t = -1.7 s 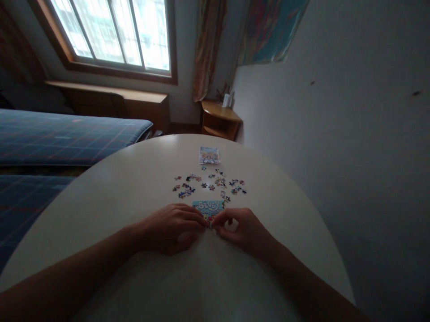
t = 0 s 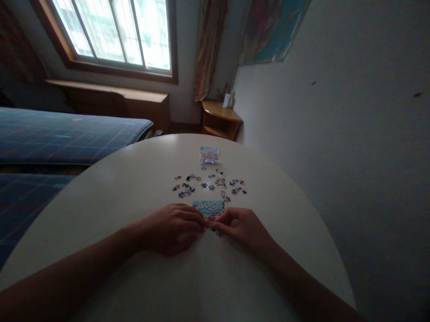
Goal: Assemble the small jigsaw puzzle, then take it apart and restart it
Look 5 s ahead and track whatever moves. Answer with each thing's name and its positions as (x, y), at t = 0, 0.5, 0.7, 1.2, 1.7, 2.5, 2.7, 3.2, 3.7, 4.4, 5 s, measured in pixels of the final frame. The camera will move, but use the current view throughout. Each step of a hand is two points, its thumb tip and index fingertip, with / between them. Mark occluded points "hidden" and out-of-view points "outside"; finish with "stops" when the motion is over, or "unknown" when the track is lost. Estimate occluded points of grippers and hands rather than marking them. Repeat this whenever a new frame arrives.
small multicolored puzzle piece: (214, 223) (216, 217) (223, 217) (219, 225) (216, 227) (215, 226) (216, 227) hidden hidden hidden hidden
small dark patterned puzzle piece: (212, 187) (212, 187) (212, 187) (212, 187) (212, 187) (212, 187) (212, 187) (212, 186) (211, 186) (210, 231) (215, 235)
left hand: (193, 237)/(208, 239) (193, 237)/(207, 238) (193, 237)/(208, 238) (193, 249)/(212, 239) (194, 247)/(213, 237) (197, 243)/(212, 235) (196, 243)/(211, 235) (198, 240)/(215, 230) (197, 239)/(214, 229) (194, 236)/(212, 232) (195, 238)/(211, 231)
right hand: (213, 224)/(217, 227) (216, 217)/(219, 223) (227, 219)/(222, 220) (222, 230)/(219, 227) (221, 236)/(215, 235) (216, 233)/(219, 235) (216, 199)/(215, 200) (210, 189)/(211, 186) (211, 189)/(211, 188) (213, 238)/(212, 233) (217, 246)/(217, 232)

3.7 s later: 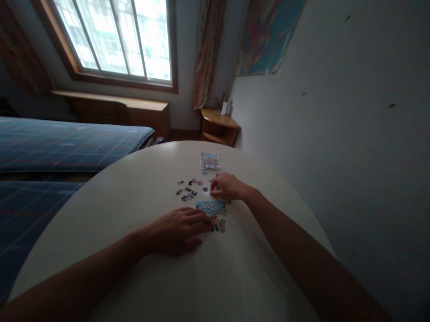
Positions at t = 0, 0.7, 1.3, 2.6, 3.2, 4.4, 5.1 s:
small dark patterned puzzle piece: (212, 191) (213, 232) (217, 236) stops
left hand: (201, 241)/(216, 231) (198, 237)/(214, 234) (198, 239)/(213, 233) (198, 243)/(218, 236) (199, 239)/(220, 237) (206, 245)/(218, 236) (207, 252)/(217, 234)
right hand: (212, 193)/(212, 192) (215, 239)/(214, 235) (219, 247)/(219, 234) (218, 237)/(216, 236) (223, 246)/(213, 238) (220, 240)/(218, 241) (235, 209)/(234, 212)

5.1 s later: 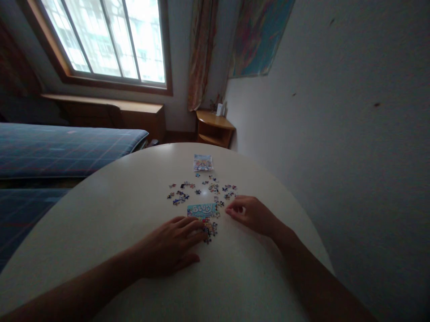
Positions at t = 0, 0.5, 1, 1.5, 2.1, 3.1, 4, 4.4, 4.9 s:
small blue edge puzzle piece: (230, 193) (231, 194) (233, 199) (209, 237) (206, 239) (207, 240) (206, 246) stops
left hand: (199, 258)/(209, 238) (196, 254)/(209, 238) (195, 247)/(209, 229) (192, 246)/(207, 229) (191, 245)/(207, 230) (188, 250)/(210, 242) (191, 255)/(206, 242) stops
right hand: (228, 211)/(227, 215) (233, 196)/(230, 191) (233, 201)/(232, 198) (209, 239)/(214, 235) (209, 235)/(213, 236) (213, 242)/(214, 244) (244, 195)/(241, 194) (242, 195)/(239, 193) (240, 196)/(237, 194)

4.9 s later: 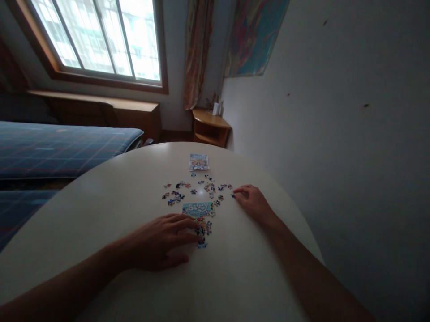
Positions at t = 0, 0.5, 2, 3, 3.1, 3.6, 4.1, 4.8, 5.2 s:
left hand: (186, 258)/(203, 243) (185, 257)/(202, 241) (174, 206)/(174, 208) (181, 216)/(191, 203) (182, 223)/(197, 214) (184, 226)/(195, 224) (183, 228)/(198, 224) (183, 228)/(198, 224) (185, 228)/(194, 223)

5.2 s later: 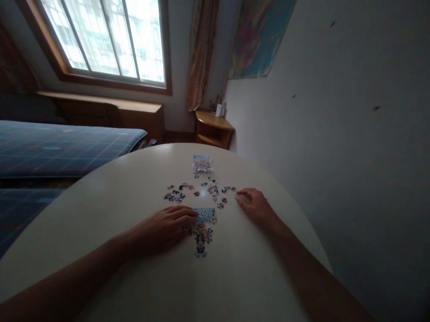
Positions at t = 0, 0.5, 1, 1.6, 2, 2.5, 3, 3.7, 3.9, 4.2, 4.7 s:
small multicolored puzzle piece: (216, 190) (216, 190) (215, 188) (215, 189) (213, 200) (214, 220) stops
right hand: (239, 199)/(236, 194) (234, 195)/(230, 192) (215, 188)/(217, 187) (212, 190)/(216, 186) (213, 203)/(213, 200) (218, 223)/(212, 223) (219, 227)/(218, 226) (217, 228)/(213, 221) (217, 228)/(209, 224) stops

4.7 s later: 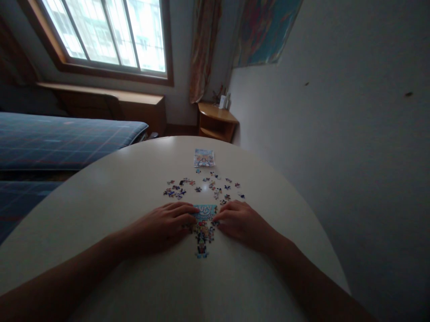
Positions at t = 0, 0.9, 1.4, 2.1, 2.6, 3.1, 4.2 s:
right hand: (219, 226)/(213, 223) (223, 228)/(216, 226) (251, 189)/(248, 184) (252, 191)/(250, 185) (252, 191)/(251, 185) (252, 191)/(251, 185) (230, 186)/(225, 186)

